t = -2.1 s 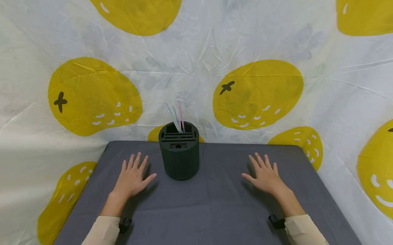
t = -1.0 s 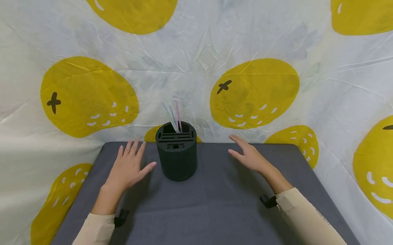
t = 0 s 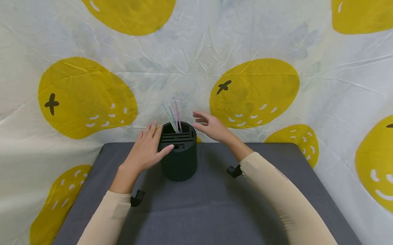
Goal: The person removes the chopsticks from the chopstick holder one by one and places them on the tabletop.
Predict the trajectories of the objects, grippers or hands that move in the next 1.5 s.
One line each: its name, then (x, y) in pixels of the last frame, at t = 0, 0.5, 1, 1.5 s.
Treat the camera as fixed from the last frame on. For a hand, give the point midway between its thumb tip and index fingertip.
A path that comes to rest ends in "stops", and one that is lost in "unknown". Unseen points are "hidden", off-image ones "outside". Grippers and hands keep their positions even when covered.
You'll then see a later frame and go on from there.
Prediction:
right hand: (196, 118) (184, 115) (180, 116) (181, 113)

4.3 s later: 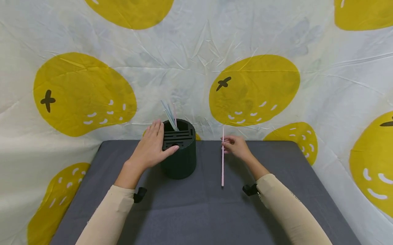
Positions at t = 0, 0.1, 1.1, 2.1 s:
pink chopstick: (223, 156) (222, 157) (220, 173) (219, 174)
right hand: (226, 142) (225, 143) (221, 159) (220, 158)

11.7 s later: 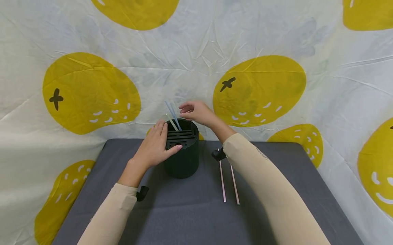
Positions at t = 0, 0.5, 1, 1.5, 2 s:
light blue chopstick: (176, 118) (176, 119) (177, 119) (177, 117) (182, 112)
right hand: (182, 112) (177, 116) (178, 116) (179, 113) (185, 99)

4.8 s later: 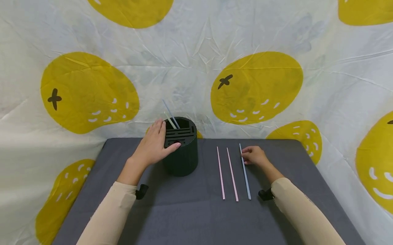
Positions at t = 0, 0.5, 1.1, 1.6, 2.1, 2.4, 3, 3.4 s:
right hand: (246, 155) (244, 156) (244, 157) (244, 157) (245, 149) (241, 138) (223, 122) (205, 113)

